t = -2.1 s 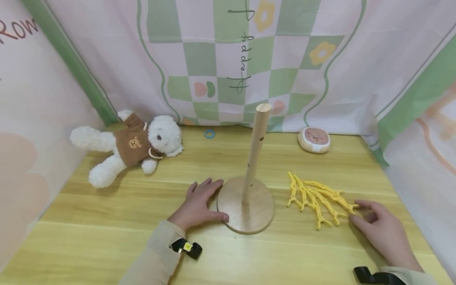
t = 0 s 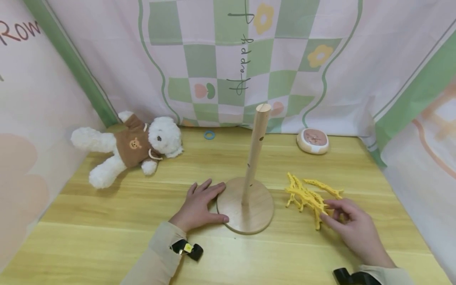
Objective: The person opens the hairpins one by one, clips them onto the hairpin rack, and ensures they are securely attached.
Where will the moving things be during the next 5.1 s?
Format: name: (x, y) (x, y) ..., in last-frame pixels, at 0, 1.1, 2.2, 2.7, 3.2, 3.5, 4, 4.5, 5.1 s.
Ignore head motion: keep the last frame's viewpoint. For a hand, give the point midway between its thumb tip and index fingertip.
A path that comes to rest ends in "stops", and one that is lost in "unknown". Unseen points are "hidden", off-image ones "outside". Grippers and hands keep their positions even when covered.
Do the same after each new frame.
yellow branch-shaped hairpin: (308, 197) (290, 201) (275, 201) (269, 199) (265, 198) (261, 196) (257, 195) (251, 195) (249, 198)
right hand: (331, 209) (314, 213) (299, 214) (293, 212) (286, 210) (282, 208) (276, 206) (271, 206) (270, 205)

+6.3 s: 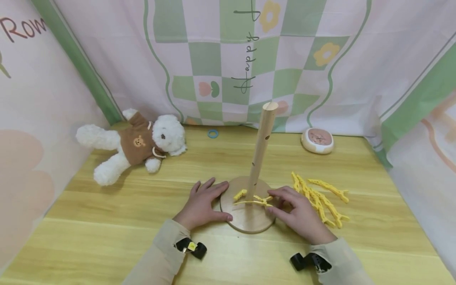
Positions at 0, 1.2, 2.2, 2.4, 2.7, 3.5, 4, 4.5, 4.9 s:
yellow branch-shaped hairpin: (328, 186) (328, 186) (328, 186) (328, 186) (328, 186) (328, 186) (330, 185) (327, 182) (317, 182)
right hand: (276, 202) (302, 199) (329, 190) (336, 188) (346, 186) (350, 190) (352, 190) (349, 189) (338, 191)

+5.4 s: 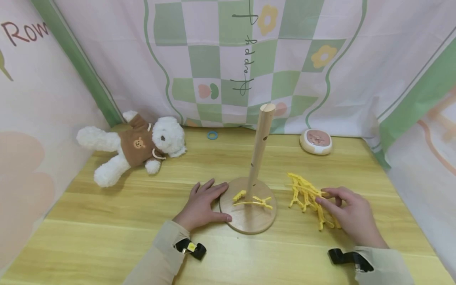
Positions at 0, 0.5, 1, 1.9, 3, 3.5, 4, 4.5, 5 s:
yellow branch-shaped hairpin: (306, 184) (297, 186) (292, 187) (279, 193) (266, 193) (261, 192) (257, 192) (255, 192) (253, 194)
right hand: (327, 197) (320, 199) (315, 204) (302, 207) (288, 203) (283, 202) (280, 202) (277, 202) (276, 201)

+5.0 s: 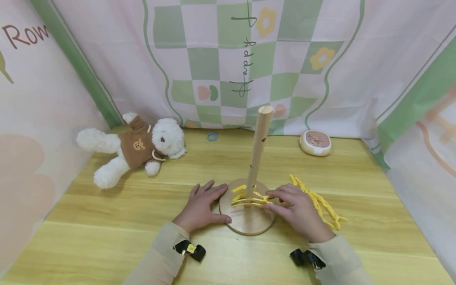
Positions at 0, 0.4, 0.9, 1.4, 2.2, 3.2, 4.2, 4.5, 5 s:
yellow branch-shaped hairpin: (324, 203) (324, 203) (324, 203) (324, 203) (324, 203) (324, 203) (324, 203) (327, 203) (337, 198)
right hand: (275, 202) (275, 199) (275, 199) (275, 199) (291, 202) (323, 215) (345, 216) (348, 220) (361, 209)

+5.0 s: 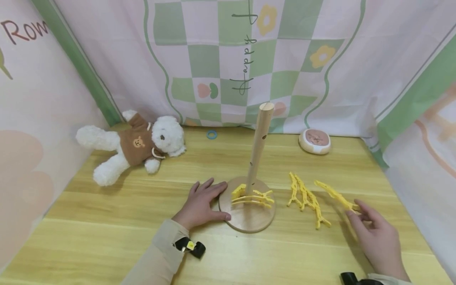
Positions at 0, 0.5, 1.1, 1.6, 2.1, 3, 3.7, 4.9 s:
yellow branch-shaped hairpin: (336, 196) (314, 195) (300, 197) (283, 193) (273, 189) (258, 184) (253, 185) (252, 186)
right hand: (360, 207) (343, 208) (326, 212) (311, 206) (299, 201) (284, 194) (278, 193) (278, 190)

